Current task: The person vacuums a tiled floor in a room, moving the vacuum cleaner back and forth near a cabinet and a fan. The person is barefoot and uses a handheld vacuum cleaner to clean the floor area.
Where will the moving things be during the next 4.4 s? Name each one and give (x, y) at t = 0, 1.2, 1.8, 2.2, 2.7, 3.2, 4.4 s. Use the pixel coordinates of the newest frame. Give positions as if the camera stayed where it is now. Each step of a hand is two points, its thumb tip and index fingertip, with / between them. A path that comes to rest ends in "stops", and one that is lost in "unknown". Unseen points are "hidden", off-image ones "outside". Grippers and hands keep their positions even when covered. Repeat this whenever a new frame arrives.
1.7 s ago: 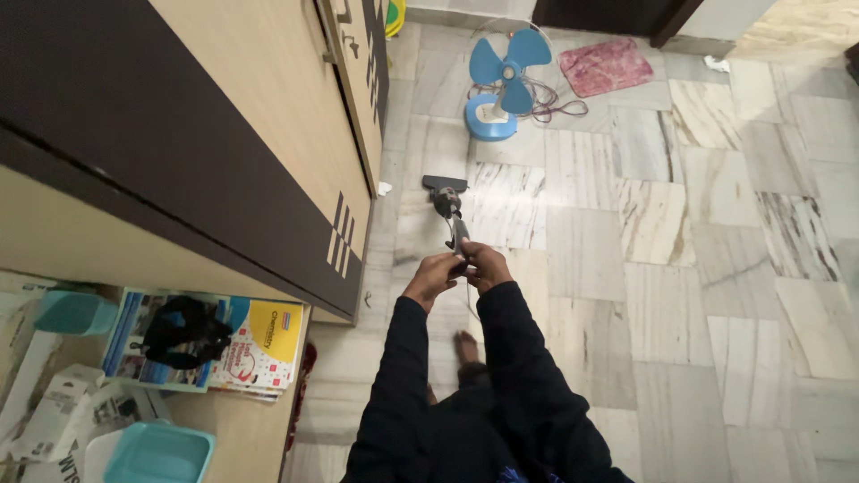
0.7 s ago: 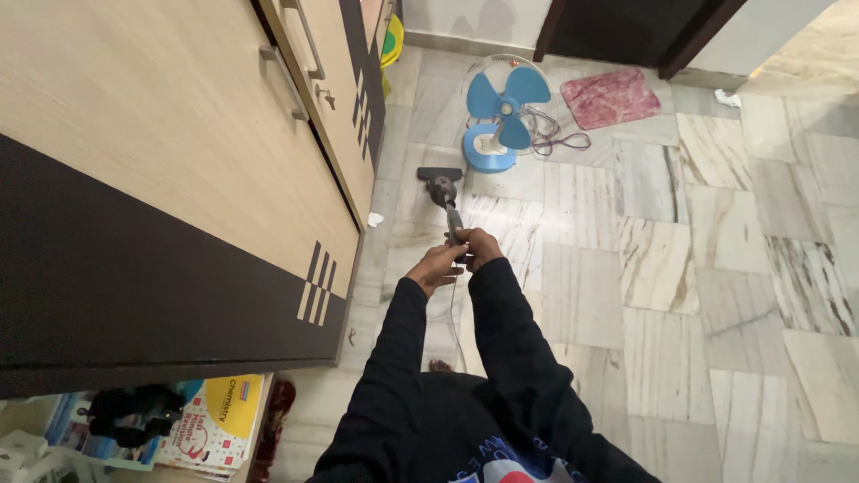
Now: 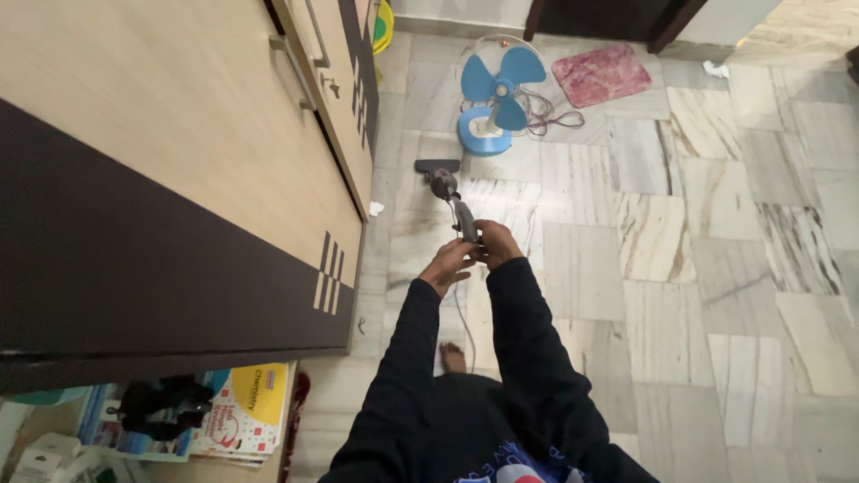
grey and black stick vacuum cleaner: (452, 199) (431, 233) (447, 276) (467, 308) (444, 357) (405, 353) (470, 303)
left hand: (472, 242)/(478, 242) (431, 250)/(445, 258) (455, 278)/(464, 292) (472, 307)/(476, 318) (443, 339)/(438, 350) (398, 336)/(398, 352) (410, 285)/(418, 303)
right hand: (477, 222)/(465, 227) (452, 255)/(447, 251) (481, 284)/(473, 286) (489, 301)/(484, 309) (456, 326)/(444, 340) (415, 331)/(402, 339) (442, 303)/(432, 302)

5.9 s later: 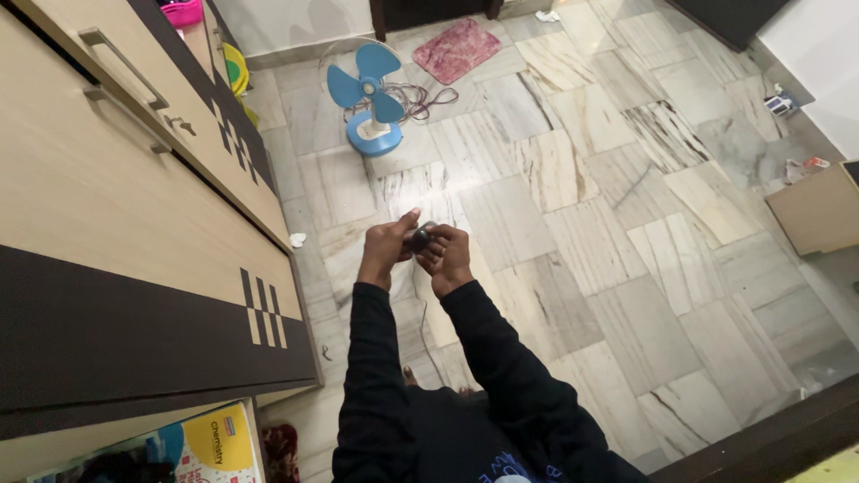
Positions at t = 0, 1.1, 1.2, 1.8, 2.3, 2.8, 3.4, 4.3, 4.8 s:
grey and black stick vacuum cleaner: (421, 236) (409, 230) (416, 228) (441, 221) (452, 235) (452, 254) (453, 276) (462, 244) (469, 226)
left hand: (413, 211)/(416, 227) (399, 220)/(406, 230) (401, 221)/(407, 230) (431, 246)/(435, 256) (457, 255)/(459, 264) (455, 260)/(458, 273) (447, 258)/(452, 273) (460, 253)/(468, 264) (475, 256)/(480, 265)
right hand: (435, 225)/(427, 232) (418, 224)/(409, 228) (418, 226)/(410, 230) (434, 247)/(429, 248) (470, 254)/(468, 257) (471, 260)/(467, 261) (460, 259)/(459, 268) (467, 257)/(466, 260) (478, 258)/(475, 258)

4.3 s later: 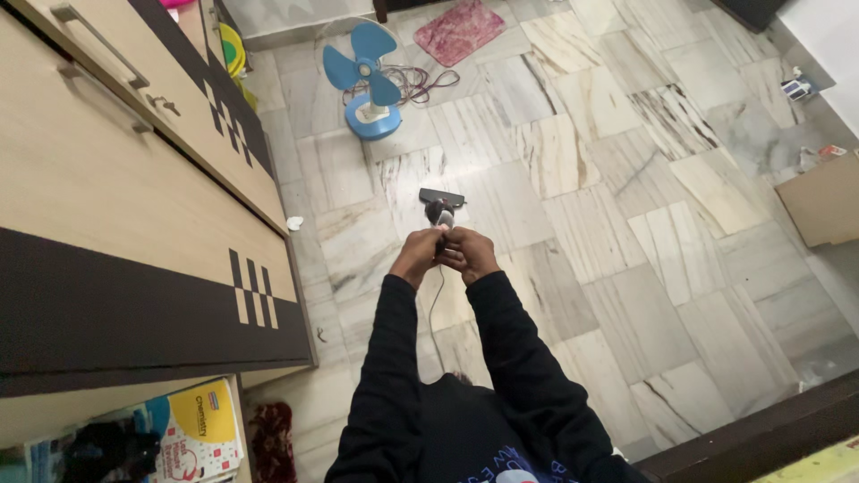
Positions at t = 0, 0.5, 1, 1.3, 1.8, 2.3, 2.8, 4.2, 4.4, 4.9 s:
grey and black stick vacuum cleaner: (443, 217) (453, 200) (458, 216) (447, 235) (400, 244) (406, 219) (424, 201) (497, 158) (504, 153) (510, 151)
left hand: (441, 226)/(448, 239) (458, 231)/(463, 240) (463, 229)/(465, 242) (440, 227)/(443, 242) (390, 220)/(389, 240) (372, 203)/(376, 223) (399, 199)/(405, 215) (491, 174)/(491, 191) (501, 176)/(500, 195) (512, 163)/(510, 185)
right hand: (447, 230)/(446, 234) (461, 233)/(459, 233) (481, 228)/(479, 233) (460, 233)/(458, 238) (403, 230)/(394, 237) (387, 216)/(377, 219) (404, 208)/(394, 209) (495, 183)/(485, 185) (503, 185)/(495, 189) (514, 174)/(510, 178)

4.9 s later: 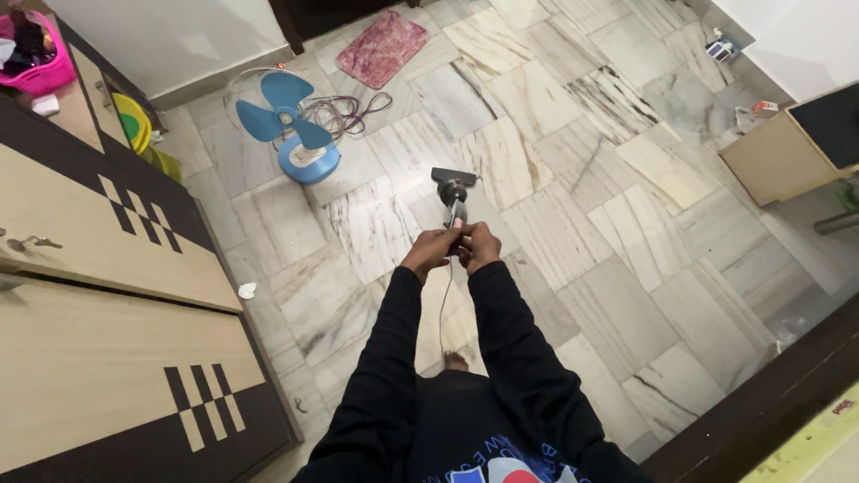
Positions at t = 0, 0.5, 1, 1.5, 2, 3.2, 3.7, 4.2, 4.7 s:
grey and black stick vacuum cleaner: (455, 204) (442, 235) (431, 277) (405, 312) (400, 302) (449, 221) (474, 205) (487, 190) (483, 203)
left hand: (458, 221)/(462, 241) (445, 244)/(447, 265) (430, 277)/(439, 293) (404, 291)/(403, 308) (397, 275)/(400, 295) (447, 201)/(454, 218) (474, 195)/(478, 215) (492, 209)/(494, 221) (491, 214)/(492, 232)
right hand: (465, 226)/(461, 230) (456, 246)/(450, 248) (444, 274)/(439, 277) (417, 289)/(413, 302) (414, 272)/(404, 279) (464, 204)/(448, 206) (486, 199)/(475, 204) (500, 209)/(494, 212) (505, 223)/(495, 225)

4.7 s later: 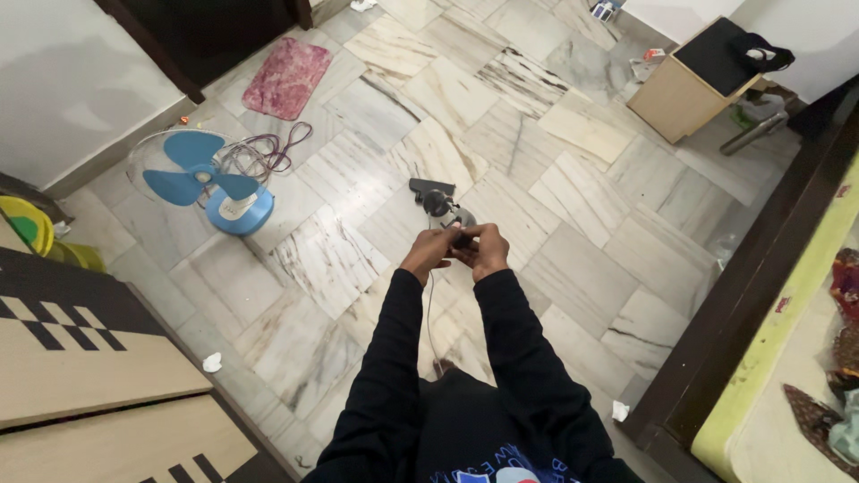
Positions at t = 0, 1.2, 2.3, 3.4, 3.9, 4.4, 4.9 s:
grey and black stick vacuum cleaner: (446, 215) (431, 245) (428, 210) (424, 246) (406, 247) (432, 241) (448, 227)
left hand: (457, 224)/(462, 240) (419, 226)/(425, 250) (413, 211)/(427, 228) (415, 221)/(421, 244) (400, 222)/(411, 239) (414, 235)/(426, 252) (437, 239)/(445, 254)
right hand: (473, 228)/(463, 232) (430, 238)/(446, 228) (422, 214)/(429, 213) (435, 228)/(429, 237) (414, 222)/(402, 231) (425, 236)/(417, 242) (448, 241)/(443, 242)

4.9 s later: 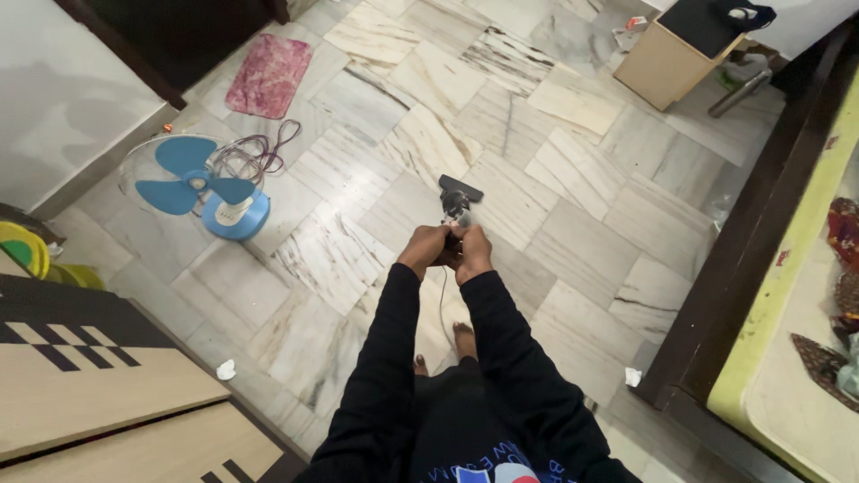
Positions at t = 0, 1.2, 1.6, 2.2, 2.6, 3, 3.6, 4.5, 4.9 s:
grey and black stick vacuum cleaner: (456, 212) (478, 154) (486, 146) (474, 160) (469, 174) (491, 177) (478, 161) stops
left hand: (447, 225)/(456, 239) (465, 182)/(475, 197) (475, 187)/(483, 190) (457, 174)/(463, 190) (459, 163)/(462, 182) (486, 159)/(479, 184) (483, 113)/(488, 128) (475, 177)/(485, 187) (477, 160)/(479, 175)
right hand: (458, 226)/(452, 228) (473, 176)/(471, 179) (478, 173)/(485, 174) (483, 164)/(476, 181) (488, 160)/(479, 180) (504, 157)/(497, 174) (496, 104)/(491, 123) (481, 170)/(477, 184) (482, 162)/(478, 176)

